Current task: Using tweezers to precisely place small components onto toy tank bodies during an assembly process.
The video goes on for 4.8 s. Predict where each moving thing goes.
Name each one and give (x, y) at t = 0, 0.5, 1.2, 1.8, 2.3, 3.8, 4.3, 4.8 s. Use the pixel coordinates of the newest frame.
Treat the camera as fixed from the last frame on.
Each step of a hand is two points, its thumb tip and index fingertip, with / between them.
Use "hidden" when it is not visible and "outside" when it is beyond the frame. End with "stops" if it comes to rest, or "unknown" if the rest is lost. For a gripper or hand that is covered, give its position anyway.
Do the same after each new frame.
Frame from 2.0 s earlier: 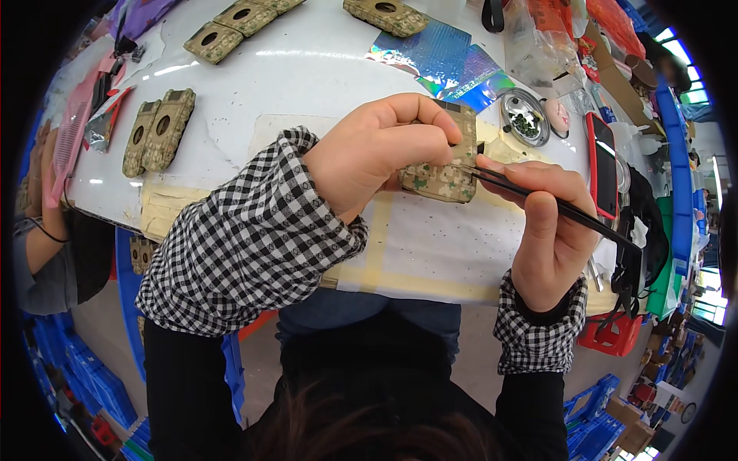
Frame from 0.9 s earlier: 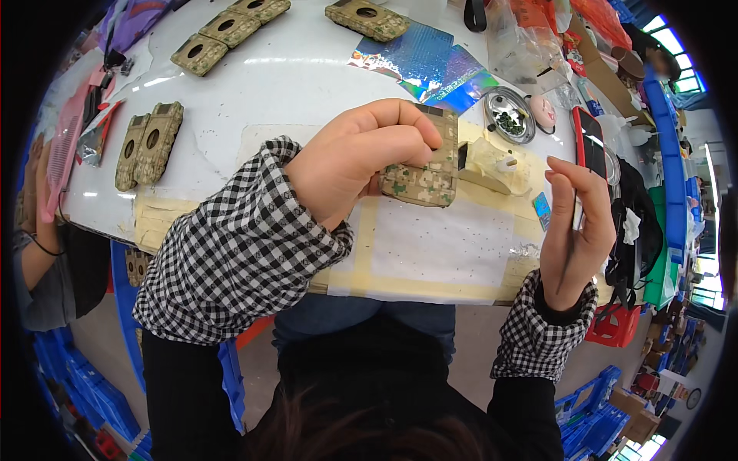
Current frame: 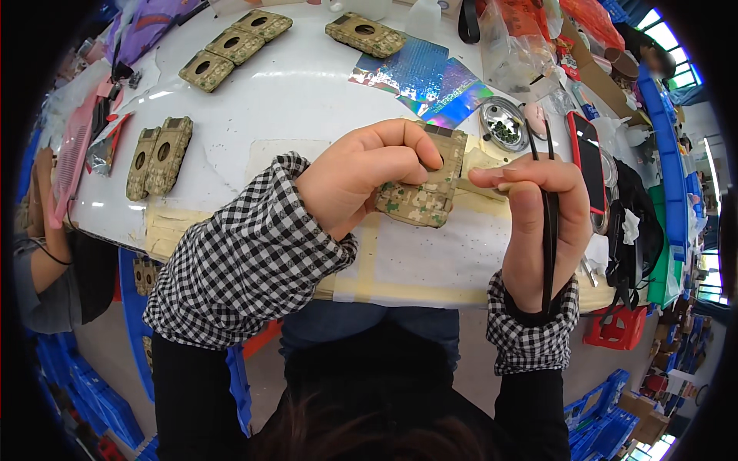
camouflage toy tank body: (426, 175) (426, 178) (424, 178) (418, 167) (421, 163) (408, 143) stops
black tweezers: (549, 213) (535, 207) (569, 218) (528, 259) (477, 263) (476, 208) (477, 202) (476, 201)
needle applicator with pale yellow handle: (502, 187) (486, 181) (536, 165) (500, 170) stops
left hand: (418, 170)/(430, 162) (425, 171)/(432, 164) (418, 172)/(429, 164) (413, 154)/(425, 152) (418, 148)/(431, 145) (406, 123)/(417, 121) stops
right hand: (509, 183)/(510, 172) (502, 174)/(495, 168) (551, 162)/(557, 162) (524, 277)/(532, 199) (439, 269)/(437, 255) (435, 205)/(429, 208) (441, 198)/(431, 206) (444, 197)/(432, 205)

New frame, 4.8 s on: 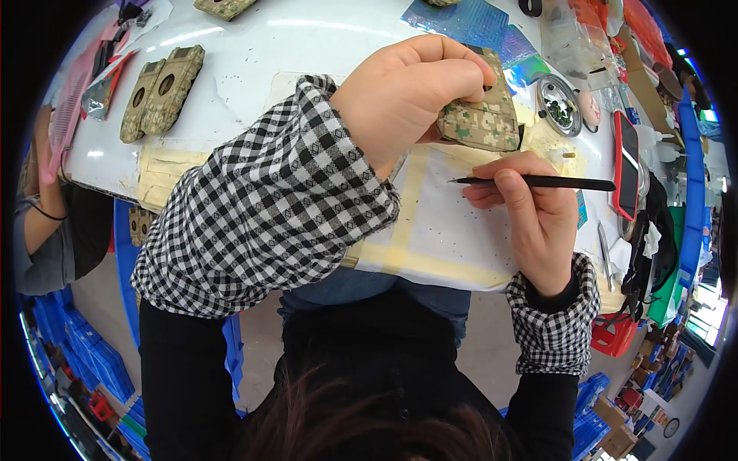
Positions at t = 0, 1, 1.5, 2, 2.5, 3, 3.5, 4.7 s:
camouflage toy tank body: (479, 103) (478, 101) (477, 101) (477, 101) (476, 102) (476, 99) (481, 128) (484, 141)
black tweezers: (536, 181) (536, 183) (539, 182) (536, 182) (537, 182) (546, 180) (630, 201) (612, 192)
right hand: (504, 169)/(484, 175) (499, 169)/(483, 177) (504, 168)/(487, 174) (499, 170)/(484, 176) (500, 170)/(484, 177) (530, 164)/(501, 169) (634, 193)/(594, 166) (585, 182)/(557, 162)

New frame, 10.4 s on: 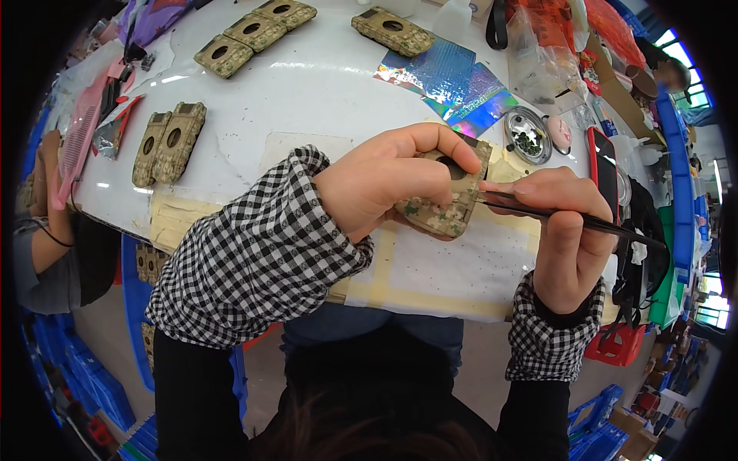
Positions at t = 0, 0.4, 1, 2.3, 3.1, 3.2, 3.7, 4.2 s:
camouflage toy tank body: (445, 187) (449, 181) (456, 171) (466, 173) stops
black tweezers: (570, 217) (607, 221) (559, 217) (564, 221) stops
left hand: (443, 196)/(468, 169) (449, 173)/(470, 159) (457, 178)/(476, 121) (464, 185)/(486, 129) stops
right hand: (561, 214)/(525, 192) (605, 215)/(579, 186) (535, 189)/(550, 178) (542, 194)/(534, 187) unknown

